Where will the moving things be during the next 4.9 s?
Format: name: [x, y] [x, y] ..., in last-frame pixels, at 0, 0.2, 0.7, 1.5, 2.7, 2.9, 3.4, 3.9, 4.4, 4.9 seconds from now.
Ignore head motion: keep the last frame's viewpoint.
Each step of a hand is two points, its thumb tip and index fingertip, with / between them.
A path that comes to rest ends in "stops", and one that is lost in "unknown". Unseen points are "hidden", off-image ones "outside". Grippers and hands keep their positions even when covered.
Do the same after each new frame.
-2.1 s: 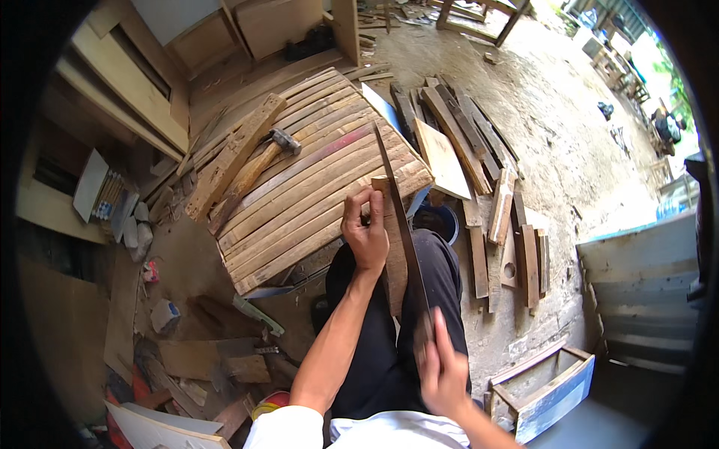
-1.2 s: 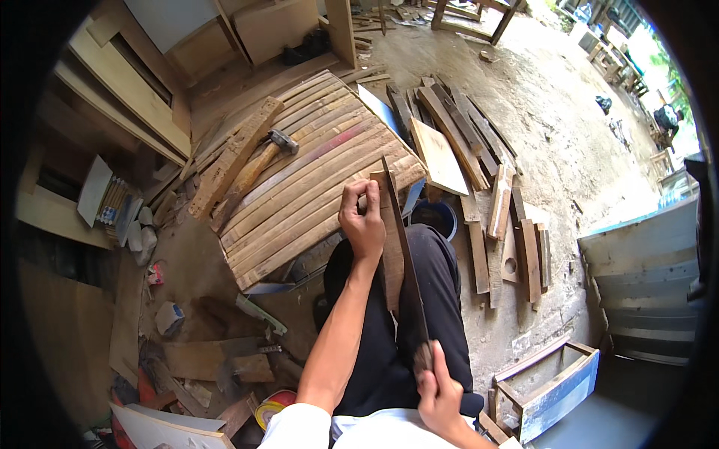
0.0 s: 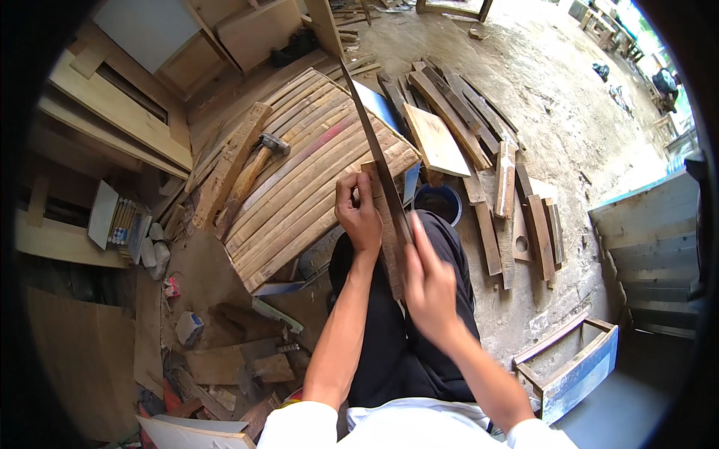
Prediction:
hand saw with wooden handle: [385, 180] [387, 183] [388, 189] [393, 212] [382, 164] [422, 284] [420, 284] [409, 234] [390, 171] [389, 211]
left hand: [363, 177]/[364, 181] [363, 176]/[364, 178] [361, 173]/[364, 178] [359, 175]/[362, 179] [361, 173]/[364, 177] [363, 177]/[363, 179] [364, 179]/[363, 181] [366, 181]/[366, 184] [369, 181]/[369, 182] [360, 193]/[373, 188]
right hand: [411, 259]/[417, 220] [413, 269]/[421, 231] [415, 279]/[423, 244] [413, 298]/[422, 258] [410, 232]/[416, 195] [445, 363]/[455, 329] [443, 366]/[447, 331] [438, 325]/[444, 289] [419, 229]/[423, 198] [427, 291]/[432, 250]

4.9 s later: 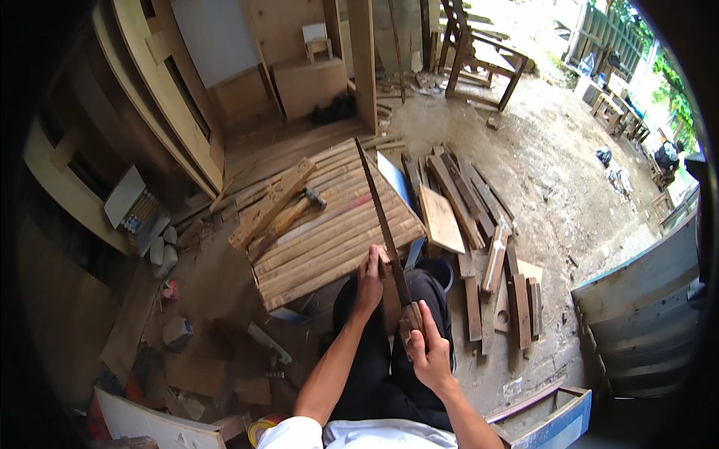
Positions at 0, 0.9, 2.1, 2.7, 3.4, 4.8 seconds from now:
hand saw with wooden handle: [397, 267] [428, 318] [427, 328] [437, 318] [418, 312] [412, 252]
short brown wooden plank with notched end: [389, 292] [385, 281] [378, 270] [397, 275] [378, 276] [365, 273]
left hand: [373, 252]/[383, 250] [356, 236]/[380, 244] [354, 244]/[358, 233] [396, 253]/[381, 232] [346, 244]/[344, 215] [381, 267]/[337, 235]
right hand: [415, 332]/[424, 301] [454, 395]/[468, 359] [458, 393]/[465, 363] [463, 383]/[464, 356] [449, 371]/[445, 351] [406, 319]/[426, 282]

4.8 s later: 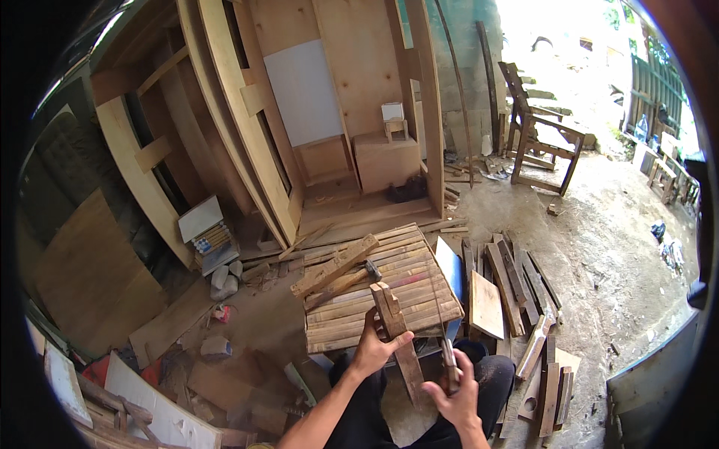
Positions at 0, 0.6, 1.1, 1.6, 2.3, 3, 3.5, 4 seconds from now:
hand saw with wooden handle: [443, 328] [437, 356] [443, 365] [430, 348] [427, 304] [430, 381] [423, 389] [427, 368]
short brown wooden plank with notched end: [399, 339] [414, 343] [419, 341] [418, 340] [419, 345] stops
left hand: [413, 336]/[383, 303] [426, 337]/[413, 318] [419, 308]/[416, 298] [425, 308]/[417, 300] [426, 305]/[419, 302] [428, 311]/[420, 307] [424, 309]/[420, 304] [425, 311]/[424, 308]
right hand: [424, 385]/[450, 356] [454, 422]/[466, 401] [453, 426]/[467, 406] [433, 401]/[447, 383] [433, 355]/[440, 341] [427, 438]/[442, 414] [424, 444]/[438, 423] [427, 418]/[440, 397]

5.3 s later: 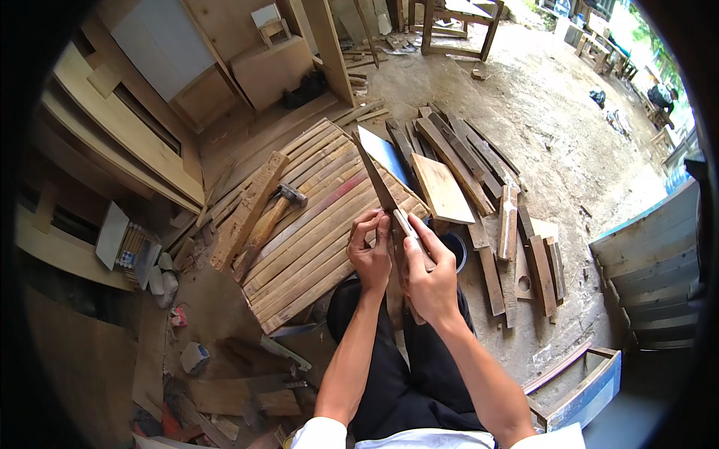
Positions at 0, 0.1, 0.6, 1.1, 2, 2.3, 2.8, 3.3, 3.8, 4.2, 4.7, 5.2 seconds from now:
hand saw with wooden handle: [389, 204] [399, 226] [409, 243] [403, 234] [390, 207] [437, 315] [401, 240] [372, 232] [373, 219] [361, 218] [359, 204] [419, 241]
short brown wooden plank with notched end: [394, 275] [395, 276] [397, 278] [397, 280] [396, 279] [398, 278] [390, 268] [384, 256] [378, 252] [373, 252] [386, 276] [397, 251]
left hand: [387, 219]/[385, 218] [387, 218]/[385, 217] [390, 219]/[388, 219] [389, 221]/[386, 222] [387, 225]/[385, 227] [392, 228]/[388, 231] [369, 229]/[369, 232] [354, 241]/[355, 228] [340, 237]/[354, 220] [331, 231]/[371, 224] [350, 237]/[358, 219] [373, 209]/[388, 221]
right hand: [418, 268]/[418, 243] [427, 294]/[428, 267] [442, 318]/[443, 288] [429, 301]/[432, 271] [418, 265]/[421, 239] [465, 380]/[472, 344] [426, 307]/[430, 276] [391, 309]/[401, 277] [391, 299]/[399, 261] [411, 308]/[408, 271] [414, 282]/[408, 248] [457, 303]/[454, 272]

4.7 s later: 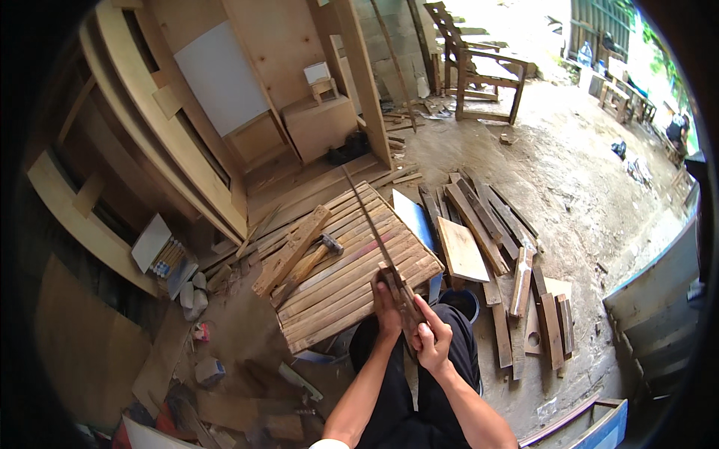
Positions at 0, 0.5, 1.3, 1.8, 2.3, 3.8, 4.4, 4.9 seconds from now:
hand saw with wooden handle: [385, 256] [430, 289] [438, 329] [436, 333] [435, 325] [413, 266] [416, 264] [415, 282]
short brown wooden plank with notched end: [402, 320] [414, 300] [410, 303] [407, 309] [409, 309] [409, 293] [409, 291] [409, 311]
left hand: [376, 284]/[385, 270] [397, 262]/[410, 274] [398, 271]/[393, 258] [396, 276]/[391, 263] [397, 269]/[395, 264] [424, 303]/[396, 274] [414, 286]/[397, 265] [405, 253]/[400, 256]
right hand: [423, 323]/[421, 295] [456, 341]/[456, 317] [459, 378]/[463, 351] [457, 389]/[462, 362] [458, 380]/[461, 353] [436, 311]/[436, 287] [441, 300]/[439, 277] [435, 342]/[438, 316]

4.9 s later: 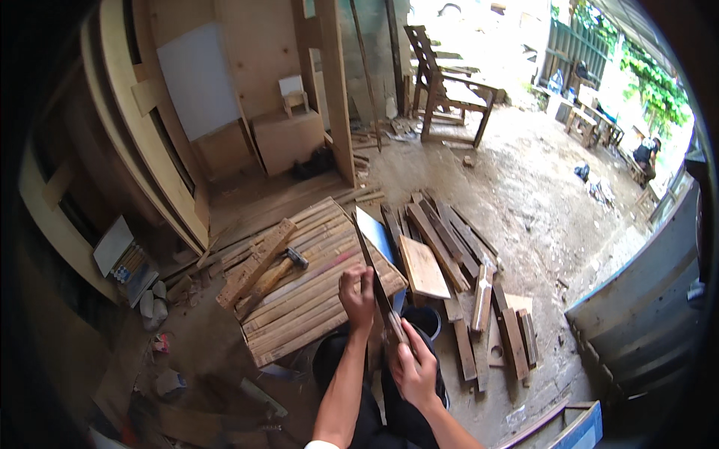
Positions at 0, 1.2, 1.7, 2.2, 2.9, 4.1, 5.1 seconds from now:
hand saw with wooden handle: [381, 297] [397, 347] [385, 305] [376, 278] [396, 347] [397, 368] [393, 343]
right hand: [402, 355]/[403, 330] [422, 405]/[424, 380] [403, 365]/[407, 340] [390, 331]/[394, 310] [417, 404]/[420, 376] [417, 423]/[423, 392] [409, 401]/[414, 372]

